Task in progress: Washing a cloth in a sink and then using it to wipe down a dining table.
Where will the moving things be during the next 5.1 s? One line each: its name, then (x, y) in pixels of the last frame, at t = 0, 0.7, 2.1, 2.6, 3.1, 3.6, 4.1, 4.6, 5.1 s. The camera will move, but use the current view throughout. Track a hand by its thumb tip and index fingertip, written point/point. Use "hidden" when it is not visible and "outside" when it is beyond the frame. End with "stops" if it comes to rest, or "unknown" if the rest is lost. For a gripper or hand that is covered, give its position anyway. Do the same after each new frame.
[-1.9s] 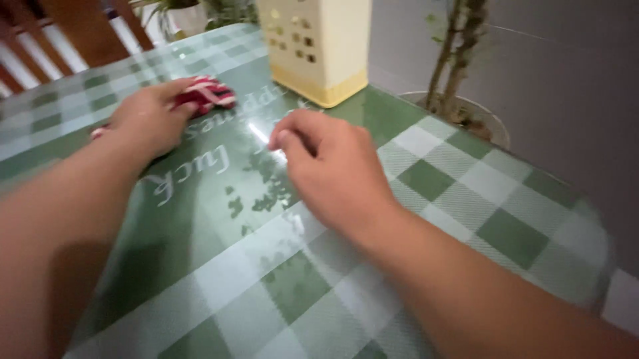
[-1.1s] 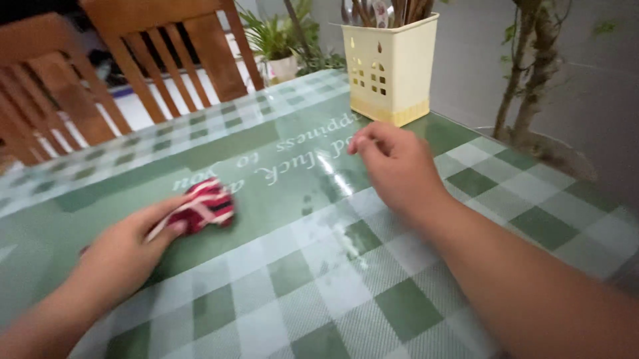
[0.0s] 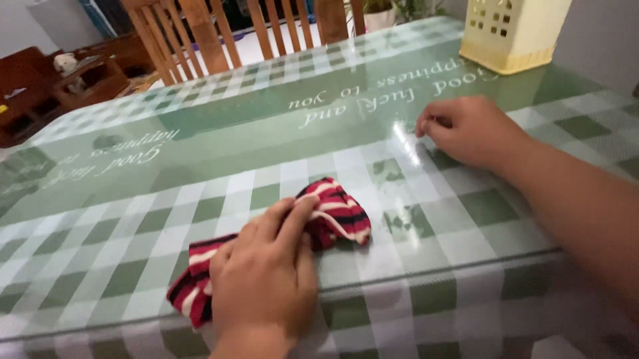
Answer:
red, black and white striped cloth: (275, 242) (251, 246) (282, 232) (242, 195) (212, 171) (305, 156) (300, 162) (287, 201) (285, 124)
left hand: (306, 239)/(307, 195) (288, 249)/(288, 200) (214, 246)/(224, 229) (218, 179)/(223, 183) (191, 105)/(211, 98) (289, 147)/(287, 123) (285, 152)/(283, 134) (271, 205)/(272, 169) (273, 120)/(277, 110)
right hand: (429, 124)/(422, 127) (415, 135)/(415, 130) (348, 219)/(353, 199) (337, 70)/(347, 84) (295, 151)/(283, 144) (324, 139)/(319, 115) (323, 159)/(313, 130) (307, 222)/(304, 168) (290, 125)/(296, 100)

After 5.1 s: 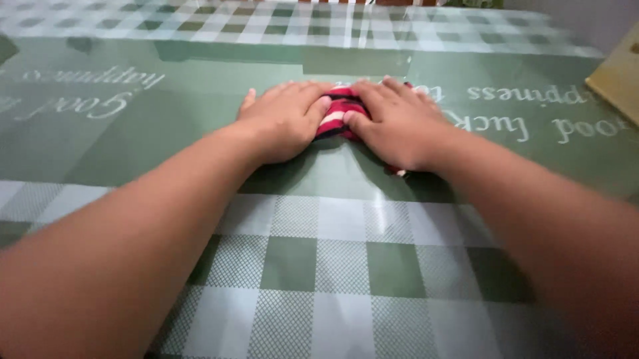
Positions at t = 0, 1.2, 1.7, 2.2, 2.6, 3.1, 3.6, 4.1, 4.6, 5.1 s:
red, black and white striped cloth: (338, 112) (342, 208) (337, 151) (351, 273) (345, 200) (345, 183) (344, 260) (347, 168) (356, 228) (357, 209)
left hand: (326, 104)/(330, 88) (324, 205)/(330, 158) (327, 146)/(319, 111) (317, 300)/(322, 232) (329, 220)/(324, 172) (326, 203)/(313, 166) (329, 285)/(325, 215) (334, 178)/(325, 139) (343, 253)/(335, 185) (347, 238)/(334, 185)
right hand: (347, 117)/(359, 81) (369, 217)/(354, 160) (351, 152)/(342, 113) (377, 348)/(362, 241) (355, 218)/(349, 162) (349, 198)/(349, 151) (374, 296)/(359, 220) (357, 185)/(353, 144) (386, 258)/(374, 198) (387, 250)/(378, 179)

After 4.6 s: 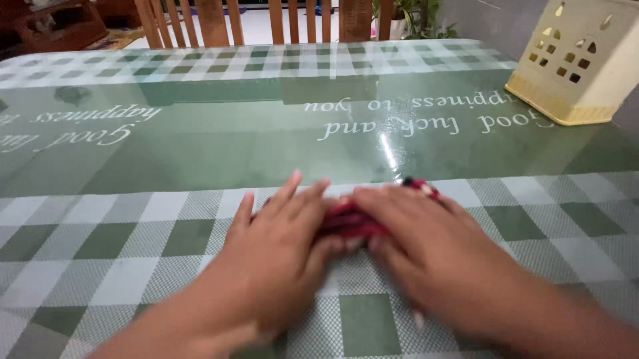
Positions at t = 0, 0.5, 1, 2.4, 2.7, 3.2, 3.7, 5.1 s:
red, black and white striped cloth: (347, 221) (347, 208) (337, 198) (344, 237) (342, 182) (348, 239) (349, 200) (362, 210)
left hand: (339, 244)/(327, 189) (341, 232)/(325, 191) (329, 216)/(325, 176) (322, 259)/(326, 210) (327, 196)/(324, 159) (326, 262)/(325, 212) (333, 219)/(327, 184) (348, 226)/(342, 187)
right hand: (374, 242)/(360, 196) (374, 237)/(361, 181) (355, 219)/(350, 167) (384, 278)/(360, 210) (374, 192)/(346, 158) (396, 275)/(367, 213) (382, 216)/(351, 186) (393, 218)/(368, 184)

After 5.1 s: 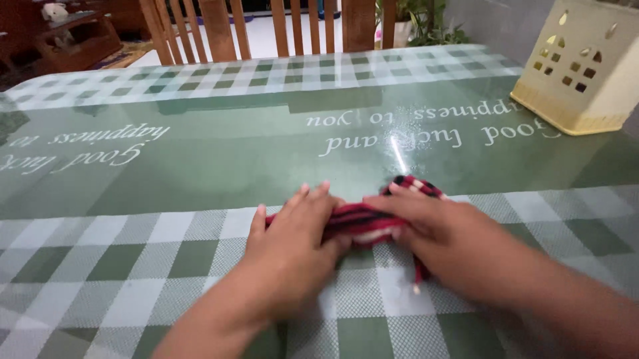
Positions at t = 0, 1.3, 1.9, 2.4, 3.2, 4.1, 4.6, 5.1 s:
red, black and white striped cloth: (359, 221) (359, 228) (354, 217) (357, 228) (358, 224) (360, 241) (363, 228) (362, 234)
left hand: (346, 237)/(340, 199) (349, 249)/(334, 218) (348, 237)/(332, 198) (342, 247)/(332, 205) (350, 240)/(335, 202) (344, 263)/(337, 219) (347, 246)/(340, 205) (345, 252)/(339, 214)
right hand: (389, 230)/(365, 196) (391, 234)/(367, 206) (384, 222)/(349, 202) (395, 242)/(367, 212) (392, 232)/(368, 210) (399, 250)/(371, 216) (401, 238)/(379, 207) (399, 243)/(373, 213)

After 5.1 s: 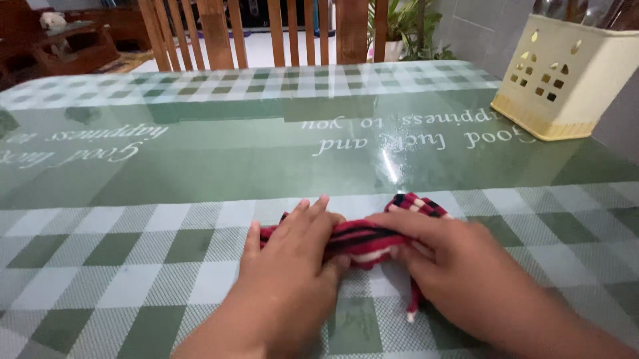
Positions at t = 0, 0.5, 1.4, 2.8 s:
red, black and white striped cloth: (357, 242) (359, 273) (356, 236) (349, 214)
left hand: (340, 260)/(335, 222) (341, 296)/(338, 246) (336, 253)/(335, 217) (332, 229)/(329, 200)
right hand: (395, 251)/(369, 220) (402, 296)/(375, 253) (386, 249)/(370, 223) (374, 222)/(360, 197)

